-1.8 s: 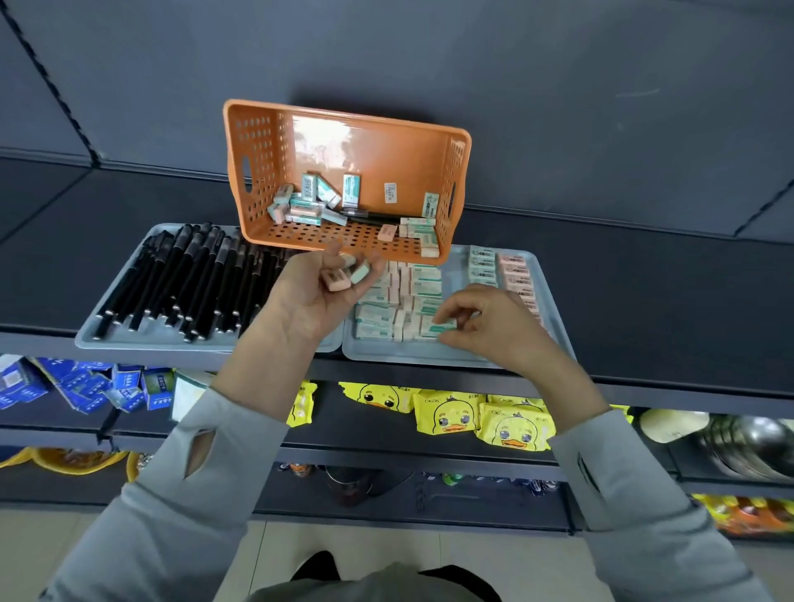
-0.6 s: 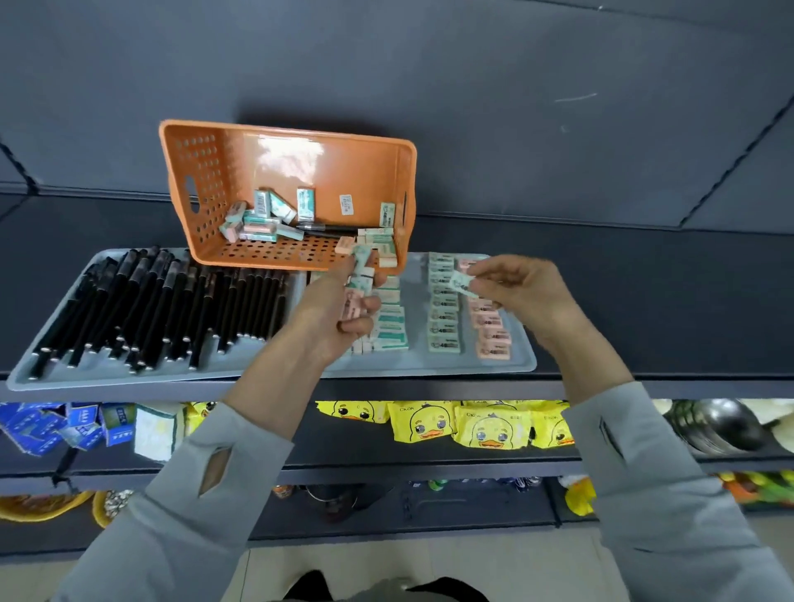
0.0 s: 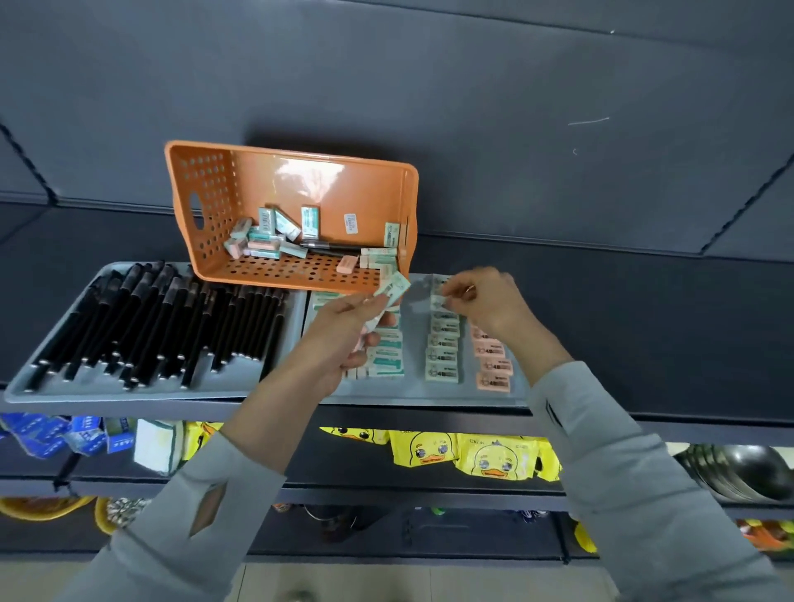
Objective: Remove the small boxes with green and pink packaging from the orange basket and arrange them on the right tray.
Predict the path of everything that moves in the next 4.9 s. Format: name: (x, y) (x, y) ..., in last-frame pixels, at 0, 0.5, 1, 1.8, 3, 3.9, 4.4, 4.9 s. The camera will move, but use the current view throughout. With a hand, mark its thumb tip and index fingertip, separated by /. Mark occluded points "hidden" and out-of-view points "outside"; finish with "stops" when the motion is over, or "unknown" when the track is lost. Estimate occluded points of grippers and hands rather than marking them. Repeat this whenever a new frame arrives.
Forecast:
small pale green box: (440, 295) (444, 291) (435, 317) hidden hidden hidden hidden hidden
green and white box: (392, 289) (378, 303) (378, 292) (347, 316) hidden hidden hidden hidden
small pink box: hidden hidden hidden (308, 296) (481, 324) hidden hidden hidden
bunch of black pens: (333, 248) (333, 248) (333, 248) (333, 248) (333, 248) (333, 248) (338, 255) (343, 224)
left hand: (386, 299)/(393, 299) (379, 288)/(394, 287) (374, 300)/(387, 278) (312, 313)/(315, 270) (414, 366)/(430, 334) (275, 249)/(289, 218) (319, 247)/(330, 238) (324, 248)/(329, 240)
right hand: (447, 303)/(441, 296) (452, 289)/(440, 280) (436, 329)/(423, 309) (361, 314)/(358, 308) (486, 339)/(476, 322) (342, 258)/(346, 260) (338, 267)/(338, 251) (344, 253)/(340, 243)

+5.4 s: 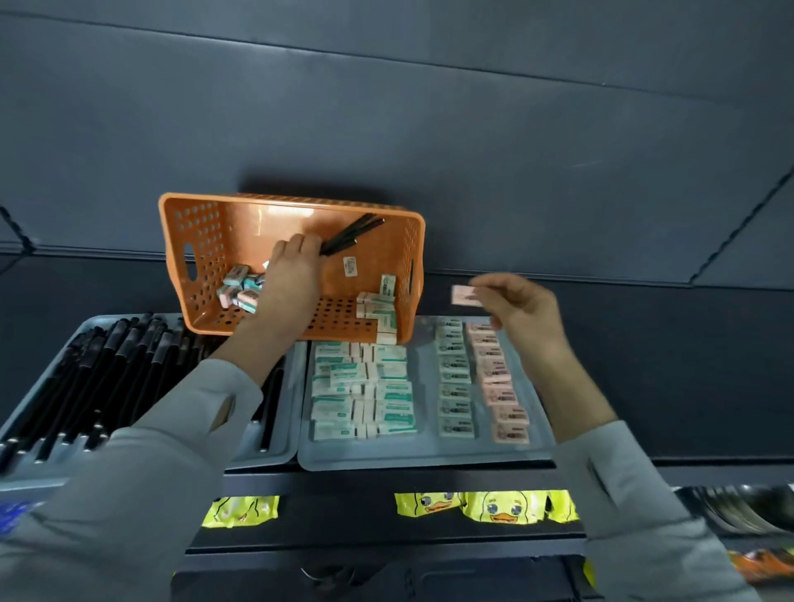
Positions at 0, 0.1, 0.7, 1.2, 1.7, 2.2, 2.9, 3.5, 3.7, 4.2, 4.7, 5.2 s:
small pink box: (465, 295) (492, 323) hidden hidden hidden hidden hidden hidden hidden hidden hidden hidden
bunch of black pens: (349, 233) (350, 235) (352, 314) (342, 318) (319, 343) (133, 276) hidden hidden hidden hidden hidden hidden
left hand: (309, 260)/(313, 249) (319, 258)/(316, 250) (356, 324)/(368, 323) (335, 332)/(357, 334) (304, 336)/(325, 350) (171, 279)/(182, 288) (122, 349)/(80, 342) (227, 322)/(250, 282) (251, 308)/(265, 282) (311, 316)/(285, 280) (306, 318)/(302, 279) (292, 301)/(294, 280)
right hand: (476, 297)/(472, 288) (499, 319)/(495, 312) (440, 327)/(435, 322) (383, 284)/(387, 303) (377, 331)/(355, 315) (278, 354)/(290, 309) (236, 351)/(251, 332) (364, 315)/(365, 302) (372, 316)/(374, 305) (347, 307)/(349, 304) (303, 319)/(326, 292) (317, 289)/(313, 290)

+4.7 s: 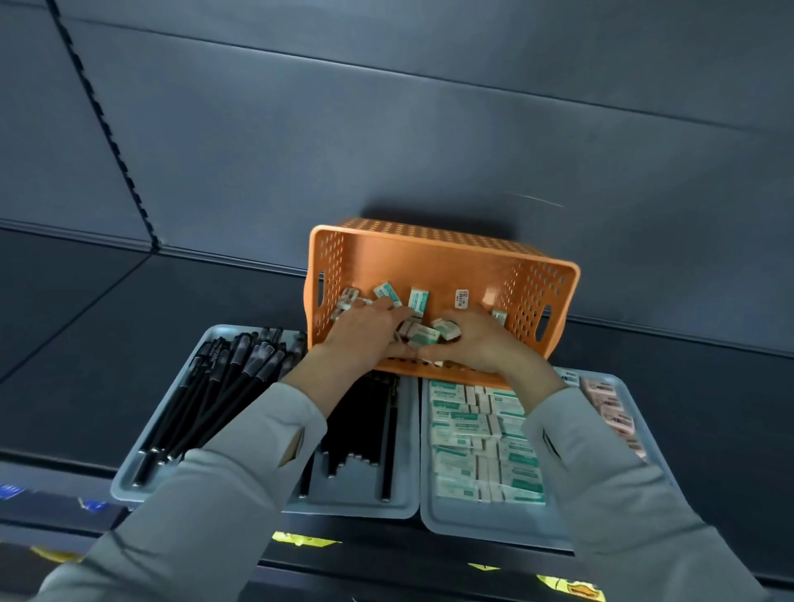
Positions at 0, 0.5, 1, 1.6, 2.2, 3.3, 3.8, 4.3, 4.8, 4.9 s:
handful of green and white boxes: (424, 333) (424, 332) (425, 331) (431, 298) (415, 296) (395, 348) (410, 353) (410, 360) (442, 387) (452, 393)
green and white box: hidden hidden hidden hidden hidden (423, 366) (441, 368) (528, 386) (507, 405) hidden
green and white box: hidden hidden hidden hidden hidden hidden hidden (414, 347) (450, 358) (464, 360)
left hand: (414, 353)/(409, 309) (405, 334)/(405, 310) (397, 343)/(382, 316) (404, 288)/(402, 295) (430, 284)/(422, 286) (381, 316)/(401, 330) (393, 322)/(422, 339) (404, 336)/(419, 344) (446, 365)/(447, 366) (459, 366)/(463, 369)
right hand: (415, 354)/(432, 325) (431, 324)/(425, 324) (421, 346)/(425, 331) (439, 301)/(444, 280) (434, 297)/(427, 284) (472, 394)/(444, 362) (454, 370)/(444, 359) (546, 377)/(546, 373) (507, 382)/(503, 374) (491, 362)/(485, 362)

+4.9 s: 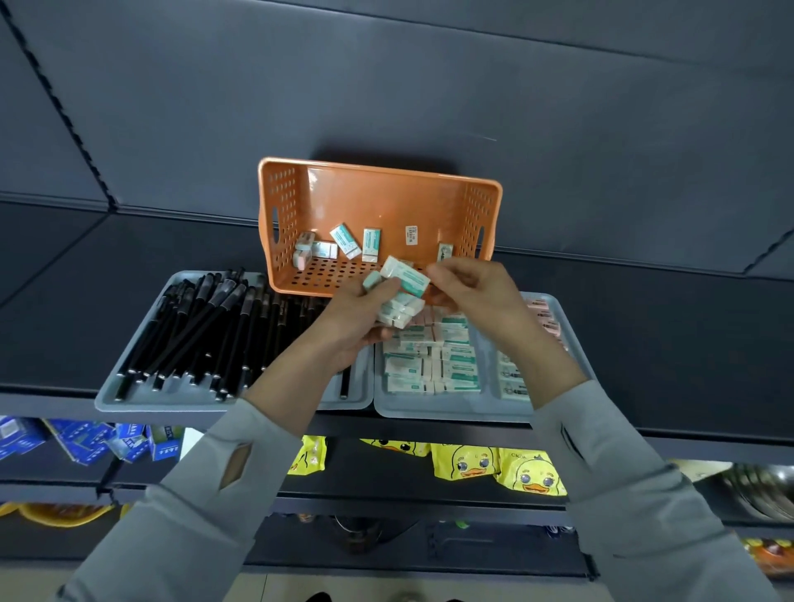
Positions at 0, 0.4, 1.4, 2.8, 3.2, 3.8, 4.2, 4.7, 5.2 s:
handful of green and white boxes: (397, 305) (367, 297) (400, 309) hidden hidden hidden hidden hidden hidden
green and white box: (406, 276) (468, 297) hidden hidden hidden hidden hidden hidden hidden
green and white box: hidden (373, 288) (428, 287) hidden hidden hidden hidden hidden hidden
green and white box: hidden hidden (400, 310) (483, 340) (461, 352) hidden hidden hidden hidden
small pale green box: (372, 281) (333, 273) (383, 283) (379, 293) (403, 293) (510, 270) (532, 316) (513, 351) hidden
small pink box: hidden hidden hidden (384, 324) (389, 324) (387, 299) (413, 290) (431, 289) (464, 303)
left hand: (401, 280)/(407, 284) (356, 269)/(371, 280) (399, 289)/(407, 275) (381, 290)/(395, 293) (393, 297)/(407, 293) (395, 316)/(405, 285) (435, 302)/(435, 283) (427, 300)/(433, 296) (449, 306)/(463, 306)
right hand: (429, 274)/(425, 277) (480, 294)/(466, 285) (434, 294)/(433, 281) (480, 336)/(465, 314) (460, 370)/(453, 351) (516, 264)/(504, 252) (536, 313)/(534, 307) (521, 347)/(513, 344) (476, 298)/(471, 291)

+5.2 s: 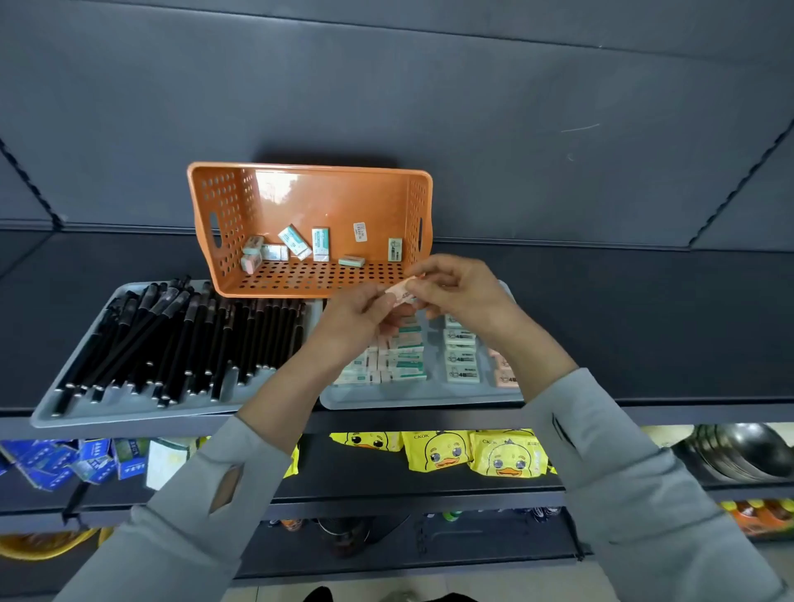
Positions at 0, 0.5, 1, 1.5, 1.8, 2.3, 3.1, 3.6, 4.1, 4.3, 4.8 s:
small pink box: (402, 292) (507, 303) (515, 316) (498, 337) hidden hidden hidden hidden hidden hidden hidden
handful of green and pink boxes: (259, 253) (259, 253) (259, 253) (259, 253) (259, 253) (278, 246) (305, 236) (306, 250) (312, 251) (290, 227) (293, 239)
left hand: (388, 296)/(403, 295) (451, 322)/(460, 313) (455, 337)/(459, 320) (454, 337)/(455, 321) (386, 302)/(394, 285) (280, 271)/(271, 229) (314, 255)/(304, 209) (316, 265)/(302, 233) (314, 256)/(316, 243) (307, 228)/(304, 218) (305, 249)/(297, 227)
right hand: (412, 286)/(408, 279) (511, 298)/(507, 288) (520, 312)/(507, 305) (504, 340)/(505, 333) (446, 278)/(429, 273) (377, 267)/(376, 236) (342, 253)/(325, 212) (341, 262)/(337, 238) (360, 252)/(349, 244) (349, 241)/(346, 242) (359, 256)/(335, 242)

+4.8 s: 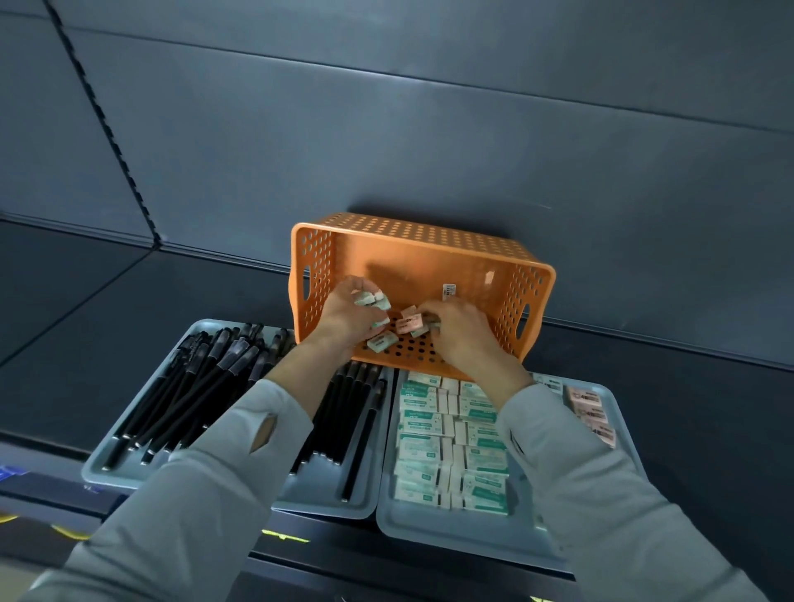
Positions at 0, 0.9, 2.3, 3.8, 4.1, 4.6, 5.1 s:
handful of green and pink boxes: (373, 303) (389, 324) (377, 306) (401, 354) (430, 370) (475, 401) (473, 408)
small pale green box: hidden hidden (420, 336) (478, 341) (518, 368) (573, 436) (546, 389)
left hand: (384, 314)/(380, 291) (393, 345)/(393, 314) (374, 280)/(380, 284) (433, 346)/(425, 323) (462, 359)/(451, 337) (508, 393)/(502, 365) (503, 399)/(498, 378)
right hand: (440, 329)/(416, 308) (405, 312)/(421, 322) (431, 325)/(433, 321) (480, 345)/(486, 337) (525, 376)/(522, 357) (588, 439)/(585, 429) (556, 391)/(546, 389)

